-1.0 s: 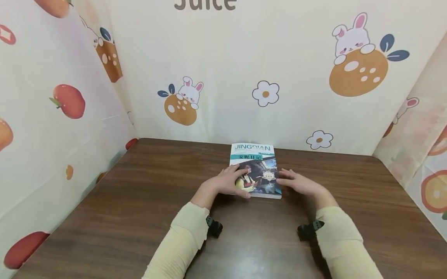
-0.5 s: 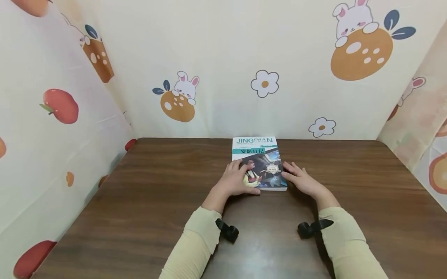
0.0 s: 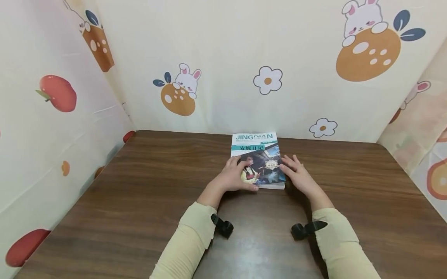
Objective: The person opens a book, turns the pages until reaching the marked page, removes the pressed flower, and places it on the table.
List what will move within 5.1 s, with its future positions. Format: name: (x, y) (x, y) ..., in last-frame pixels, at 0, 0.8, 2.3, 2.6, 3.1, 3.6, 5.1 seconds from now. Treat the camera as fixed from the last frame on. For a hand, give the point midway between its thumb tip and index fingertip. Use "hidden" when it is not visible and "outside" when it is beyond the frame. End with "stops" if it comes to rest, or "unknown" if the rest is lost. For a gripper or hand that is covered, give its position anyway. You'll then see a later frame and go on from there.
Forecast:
paperback book with teal and white cover: (257, 160) (256, 158) (236, 160) (236, 160) (235, 161) stops
left hand: (255, 175) (258, 159) (203, 167) (216, 165) (242, 174) (250, 174) (261, 170)
right hand: (282, 162) (282, 154) (278, 175) (278, 176) (279, 178) (278, 175) (278, 172)

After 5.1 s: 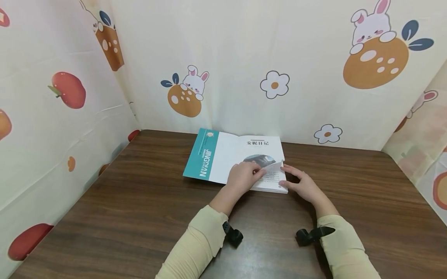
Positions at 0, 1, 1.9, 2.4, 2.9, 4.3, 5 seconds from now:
left hand: (265, 173) (235, 144) (193, 155) (188, 169) (189, 174) (255, 176) (261, 179)

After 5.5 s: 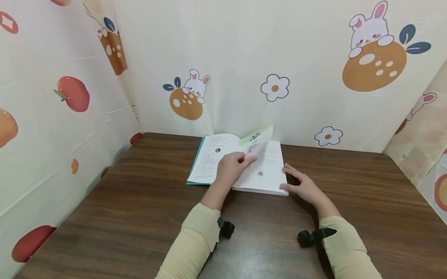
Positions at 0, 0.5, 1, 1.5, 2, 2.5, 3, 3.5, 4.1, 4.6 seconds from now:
left hand: (251, 163) (219, 146) (197, 158) (190, 176) (190, 177) (226, 166) (250, 175) (263, 184) (262, 185) (262, 171)
right hand: (283, 177) (282, 178) (282, 179) (282, 180) (282, 180) (282, 184) (283, 183) (283, 176) (289, 169) (292, 167)

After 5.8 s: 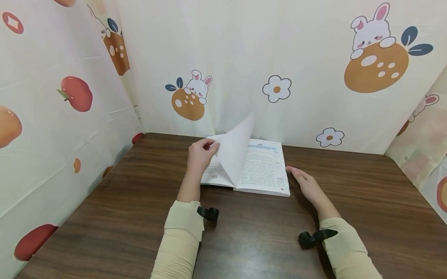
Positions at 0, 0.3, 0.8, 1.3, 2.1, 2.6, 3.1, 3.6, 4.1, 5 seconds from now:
left hand: (217, 144) (206, 152) (193, 168) (191, 179) (241, 173) (243, 174) (252, 174) (269, 187) (270, 179) (244, 154)
right hand: (292, 169) (292, 169) (291, 170) (288, 174) (285, 177) (284, 183) (283, 179) (283, 177) (291, 169) (290, 170)

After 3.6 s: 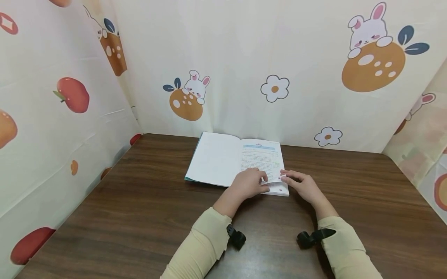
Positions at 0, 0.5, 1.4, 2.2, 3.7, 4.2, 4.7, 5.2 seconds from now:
left hand: (268, 187) (269, 179) (243, 154) (213, 146) (214, 151) (193, 167) (193, 177) (235, 170)
right hand: (282, 177) (290, 169) (289, 170) unknown

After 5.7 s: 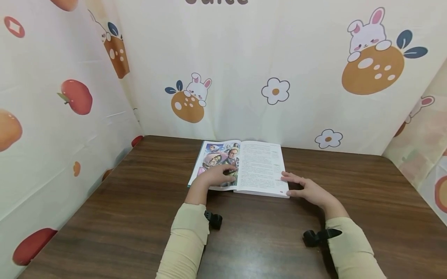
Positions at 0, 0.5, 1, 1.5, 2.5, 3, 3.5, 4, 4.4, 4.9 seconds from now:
left hand: (236, 175) (237, 174) (259, 177) (268, 187) (236, 154) (208, 155) (194, 175) (213, 170) (238, 176) (239, 176)
right hand: (284, 187) (284, 186) (285, 178) (286, 176) (292, 169) (291, 170) unknown

